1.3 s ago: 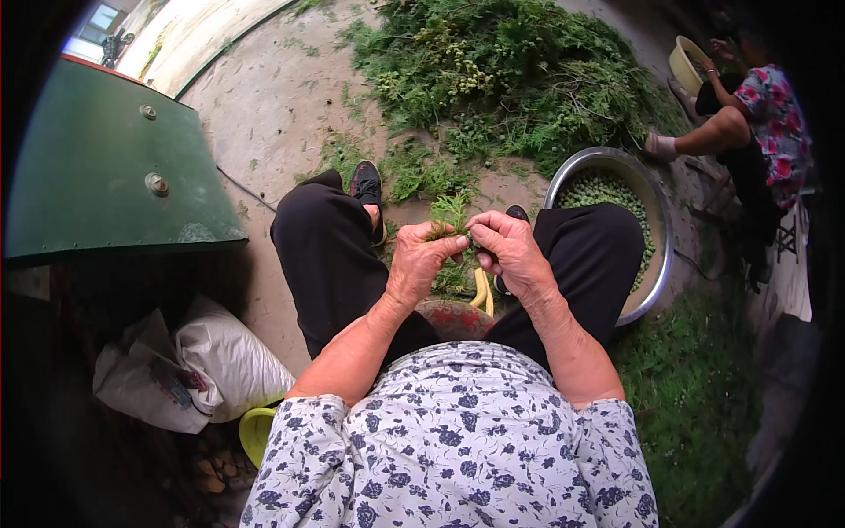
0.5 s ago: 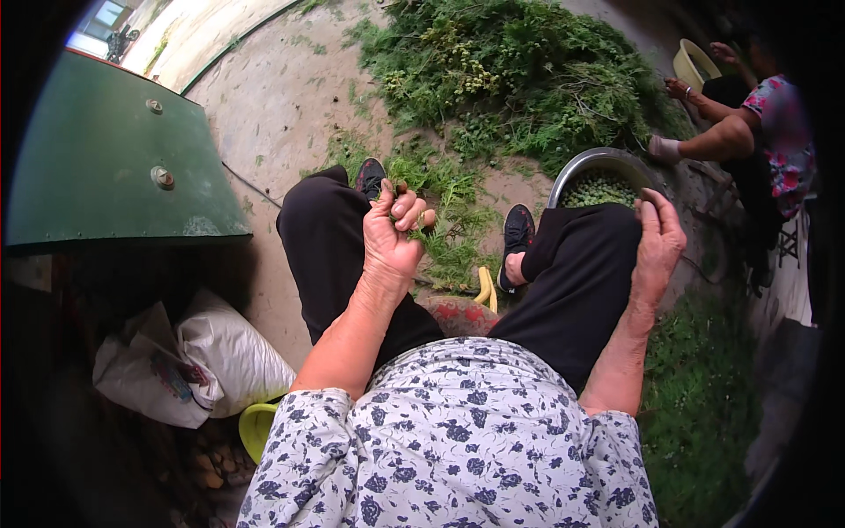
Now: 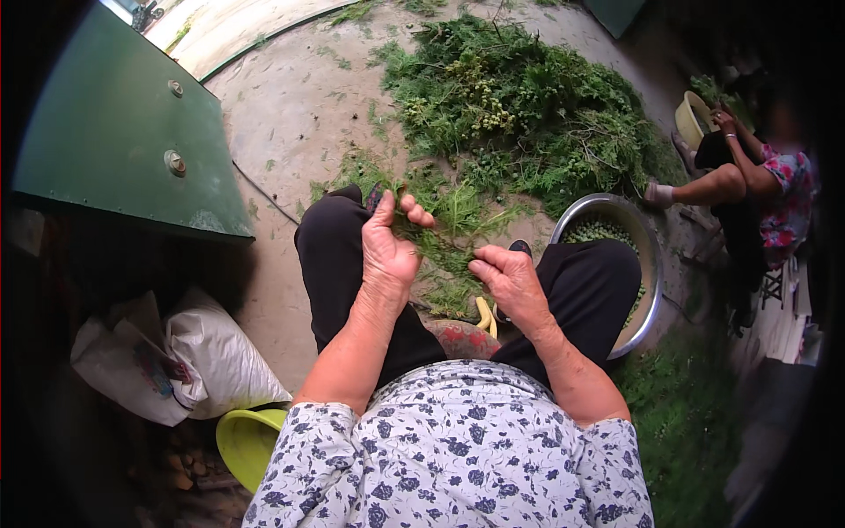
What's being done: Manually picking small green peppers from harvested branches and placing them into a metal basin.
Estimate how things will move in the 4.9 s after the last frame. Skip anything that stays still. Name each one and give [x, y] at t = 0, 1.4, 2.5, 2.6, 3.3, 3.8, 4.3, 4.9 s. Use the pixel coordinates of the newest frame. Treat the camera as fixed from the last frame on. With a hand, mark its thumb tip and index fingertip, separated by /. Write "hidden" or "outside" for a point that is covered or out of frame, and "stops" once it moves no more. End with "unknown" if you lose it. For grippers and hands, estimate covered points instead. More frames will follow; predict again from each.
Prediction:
tiny twig with green pods: hidden hidden [364, 168] [364, 168] [364, 168] [378, 173] [377, 120] [444, 113]
left hand: [383, 187]/[396, 183] [464, 195]/[462, 180] [402, 182]/[399, 169] [404, 182]/[402, 168] [412, 178]/[410, 165] [402, 172]/[398, 157] [354, 131]/[351, 117] [439, 119]/[437, 106]
right hand: [476, 264]/[476, 257] [414, 189]/[413, 189] [380, 172]/[379, 168] [379, 171]/[374, 164] [373, 170]/[371, 164] [378, 174]/[377, 171] [379, 130]/[373, 118] [450, 115]/[435, 106]

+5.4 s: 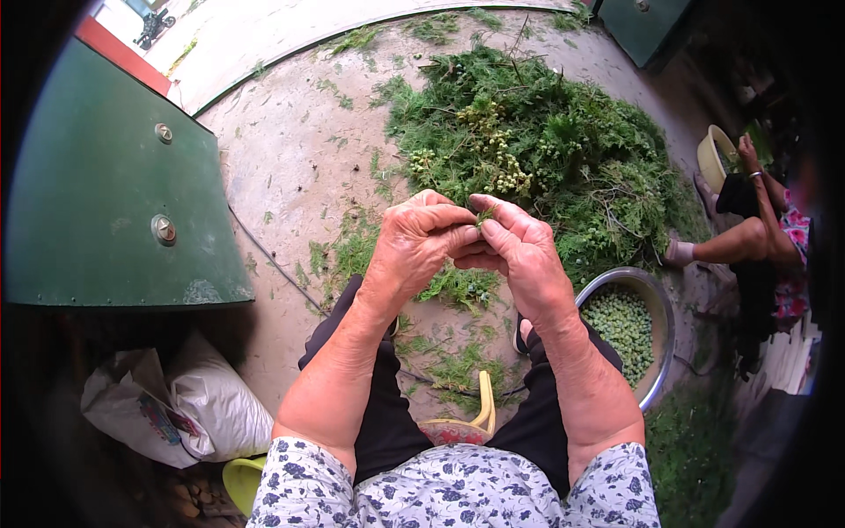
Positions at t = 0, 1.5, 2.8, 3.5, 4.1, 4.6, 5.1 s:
tiny twig with green pods: [479, 222] [642, 295] hidden hidden hidden hidden hidden
left hand: [471, 236]/[469, 219] [464, 322]/[486, 312] [310, 235]/[313, 228] [325, 242]/[332, 225] [318, 242]/[326, 223] [319, 241]/[328, 221] [308, 237]/[310, 229]
right hand: [486, 220]/[470, 204] [658, 290]/[657, 276] [432, 253]/[431, 243] [435, 252]/[439, 247] [430, 237]/[428, 231] [420, 245]/[417, 242] [576, 254]/[572, 247]

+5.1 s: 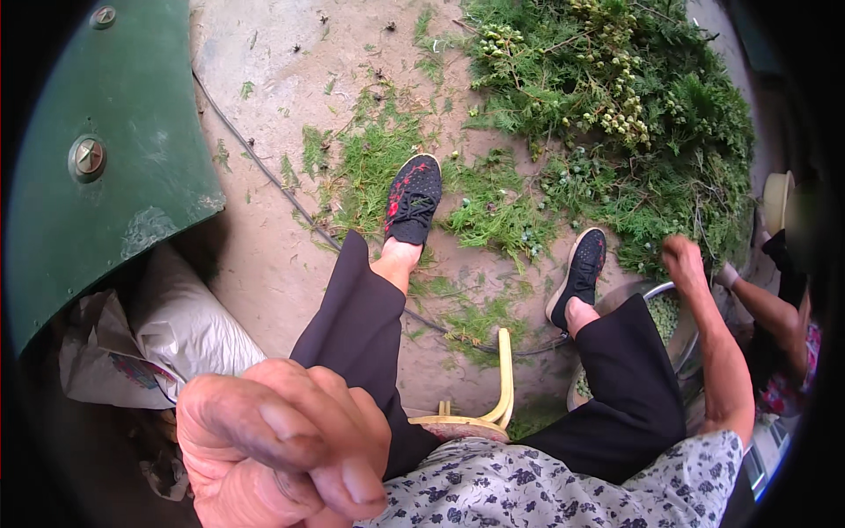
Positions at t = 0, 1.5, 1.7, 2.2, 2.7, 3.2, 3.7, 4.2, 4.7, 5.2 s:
leafy branch with blue-green pods: [508, 224] [508, 224] [508, 224] [508, 224] [485, 221] [614, 417] hidden hidden hidden hidden
left hand: [336, 519]/[320, 450] [291, 523]/[246, 417] [337, 526]/[328, 427] outside/[369, 443] [371, 508]/[348, 433] [466, 371]/[488, 260] [695, 346]/[716, 286] [740, 339]/[748, 317] [739, 339]/[740, 305] [724, 346]/[728, 315]
right hand: [657, 253]/[656, 243] [533, 160]/[531, 152] [511, 188]/[508, 177] [507, 184]/[509, 177] [477, 198]/[480, 190] [589, 188]/[576, 174] [764, 354]/[763, 322] [737, 343]/[724, 321] [734, 333]/[752, 303] [758, 360]/[753, 332]

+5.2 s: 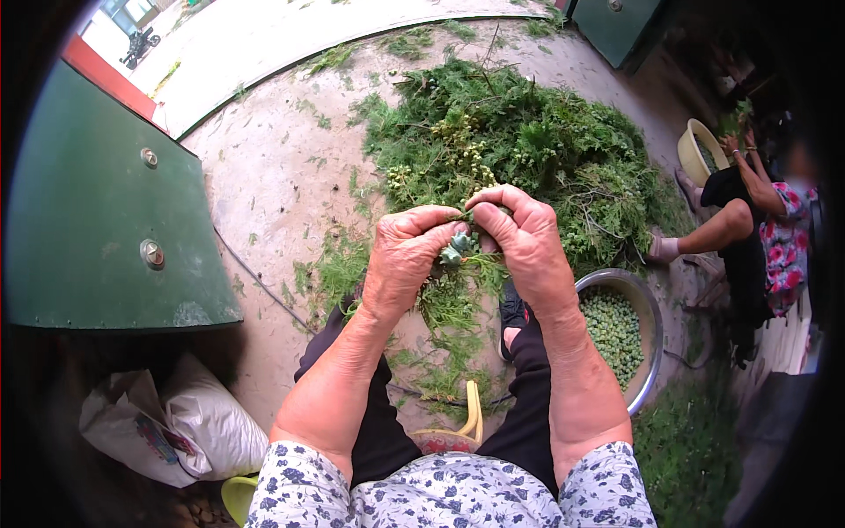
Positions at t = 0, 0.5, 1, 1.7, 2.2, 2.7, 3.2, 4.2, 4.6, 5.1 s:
leafy branch with blue-green pods: [458, 251] [451, 245] [478, 245] [473, 247] [470, 246] [446, 256] [441, 259] [441, 250] [458, 252] [436, 246]
handful of blue-green pods: hidden hidden hidden [485, 227] [485, 243] [536, 218] hidden hidden [497, 245] [561, 207]
left hand: [461, 227]/[463, 216] [443, 201]/[441, 200] [468, 221]/[465, 215] [469, 230]/[464, 231] [465, 230]/[461, 236] [434, 198]/[429, 199] [431, 199]/[433, 205] [435, 197]/[442, 208] [471, 230]/[473, 230] [418, 198]/[416, 202]
right hand: [477, 211]/[473, 208] [493, 205]/[485, 205] [486, 205]/[485, 209] [494, 198]/[483, 215] [478, 200]/[472, 214] [536, 178]/[526, 174] [444, 244]/[447, 221] [458, 243]/[457, 225] [485, 208]/[478, 217] [577, 168]/[563, 173]

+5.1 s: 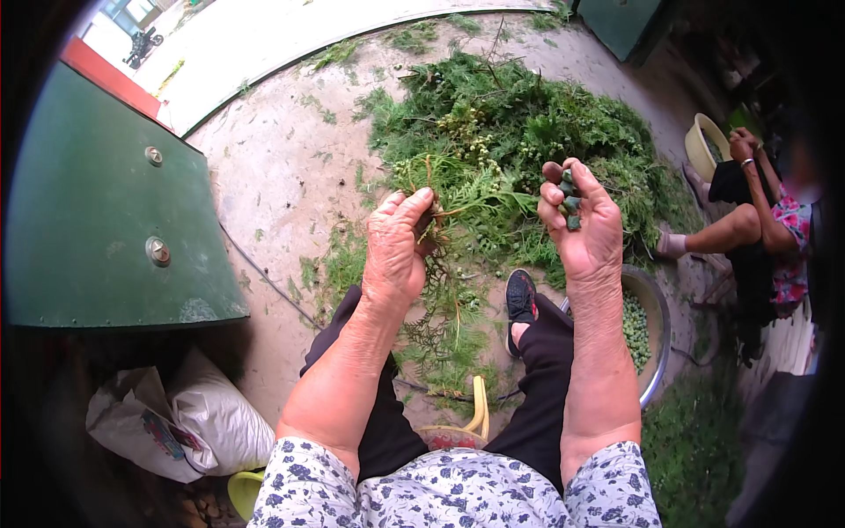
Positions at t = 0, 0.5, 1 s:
left hand: [424, 192]/[422, 196] [391, 181]/[398, 180] [373, 172]/[386, 170]
right hand: [585, 161]/[570, 166] [477, 242]/[472, 225] [447, 239]/[457, 238]

